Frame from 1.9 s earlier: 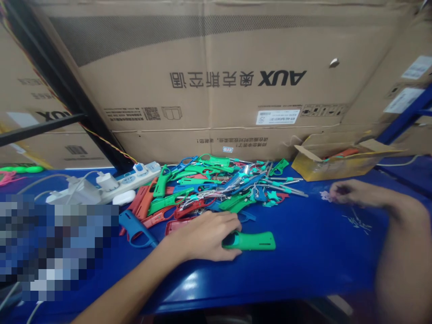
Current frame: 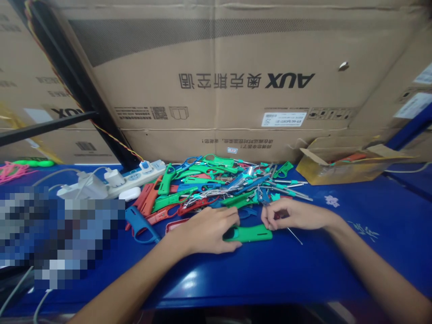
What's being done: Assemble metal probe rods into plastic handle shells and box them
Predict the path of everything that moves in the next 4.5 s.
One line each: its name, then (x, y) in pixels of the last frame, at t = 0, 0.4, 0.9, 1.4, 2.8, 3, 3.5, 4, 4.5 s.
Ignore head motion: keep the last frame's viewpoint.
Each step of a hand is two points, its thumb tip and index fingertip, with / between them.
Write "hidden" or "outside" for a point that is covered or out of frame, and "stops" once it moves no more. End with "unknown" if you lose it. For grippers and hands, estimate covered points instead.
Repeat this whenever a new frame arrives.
green plastic handle with metal rod: (242, 234) (243, 234) (242, 234) (243, 234) (236, 226) stops
small red-handled screwdriver: (282, 221) (280, 218) (277, 214) (278, 214) (277, 193) (275, 192) (274, 193) (274, 193) (273, 188)
left hand: (240, 246)/(235, 231) (240, 246)/(236, 230) (241, 246)/(236, 230) (240, 246)/(235, 231) (236, 238)/(232, 224) stops
right hand: (271, 229)/(278, 232) (271, 229)/(283, 233) (271, 229)/(282, 234) (270, 228)/(276, 233) (265, 193)/(263, 183) (264, 194)/(260, 185) (262, 196)/(259, 176) (260, 200)/(262, 173) (267, 193)/(262, 173)

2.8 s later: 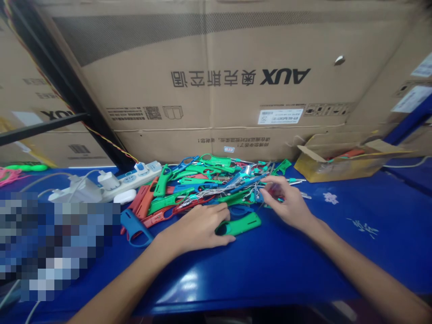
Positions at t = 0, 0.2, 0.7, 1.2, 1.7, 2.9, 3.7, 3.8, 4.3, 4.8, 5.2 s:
right hand: (262, 192)/(260, 182) (261, 193)/(257, 184) (260, 195)/(256, 176) (257, 200)/(259, 172) (264, 192)/(259, 172) (264, 196)/(259, 183) (266, 193)/(257, 180) (270, 188)/(257, 175) (267, 193)/(258, 182) (265, 193)/(256, 183) (268, 194)/(263, 189)

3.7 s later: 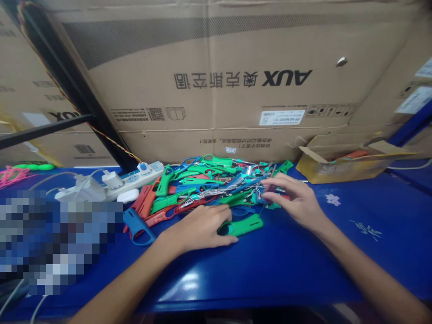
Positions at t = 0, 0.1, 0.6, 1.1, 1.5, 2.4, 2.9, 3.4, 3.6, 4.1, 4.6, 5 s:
right hand: (267, 193)/(258, 181) (271, 188)/(259, 176) (268, 193)/(259, 183) (266, 193)/(258, 183) (270, 195)/(264, 190) (272, 190)/(261, 179) (272, 189)/(259, 175) (273, 190)/(262, 184) (271, 194)/(265, 191) (275, 189)/(263, 184) (275, 188)/(262, 181) (276, 188)/(261, 180)

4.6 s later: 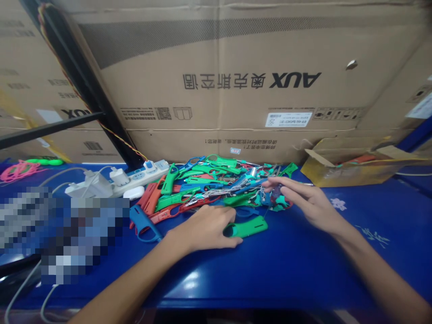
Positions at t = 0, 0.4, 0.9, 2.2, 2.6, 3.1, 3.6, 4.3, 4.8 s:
right hand: (281, 190)/(267, 182) (282, 190)/(267, 181) (282, 190)/(267, 182) (280, 190)/(266, 176) (278, 191)/(266, 178) (278, 192)/(265, 174) (277, 194)/(264, 183) (280, 200)/(272, 197) (274, 205)/(275, 200)

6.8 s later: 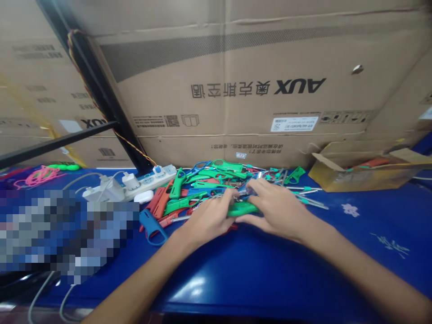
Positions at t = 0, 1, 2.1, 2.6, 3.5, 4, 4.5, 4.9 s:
green plastic handle with metal rod: (238, 210) (254, 196) (284, 159) (315, 160) (369, 161) stops
small red-handled screwdriver: (251, 189) hidden hidden hidden (423, 121) hidden hidden hidden
left hand: (235, 215)/(237, 198) (263, 240)/(273, 223) (261, 240)/(271, 227) (264, 246)/(274, 233) (259, 243)/(266, 234) (257, 240)/(267, 225) (237, 207)/(245, 198) (232, 195)/(230, 194)
right hand: (241, 219)/(248, 205) (261, 196)/(269, 203) (286, 169)/(291, 175) unknown

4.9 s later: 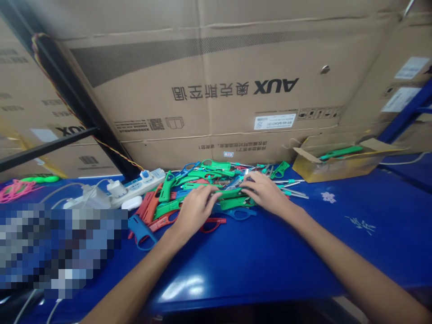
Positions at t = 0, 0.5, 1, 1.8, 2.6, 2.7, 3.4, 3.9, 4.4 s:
green plastic handle half-shell: (229, 193) (226, 188) (223, 185) (229, 202) (229, 196) (231, 197) (241, 179) (269, 161) hidden
left hand: (220, 194)/(219, 193) (214, 187)/(214, 184) (205, 182)/(207, 181) (210, 181)/(211, 182) (213, 182)/(212, 185) (215, 183)/(213, 187) (231, 201)/(235, 211) (230, 212)/(231, 211) (229, 210)/(228, 208)
right hand: (243, 190)/(239, 190) (242, 189)/(240, 187) (245, 190)/(242, 190) (242, 194)/(238, 196) (239, 206)/(227, 199) (239, 207)/(226, 195) (243, 186)/(246, 192) (270, 169)/(269, 164) (252, 179)/(250, 173)

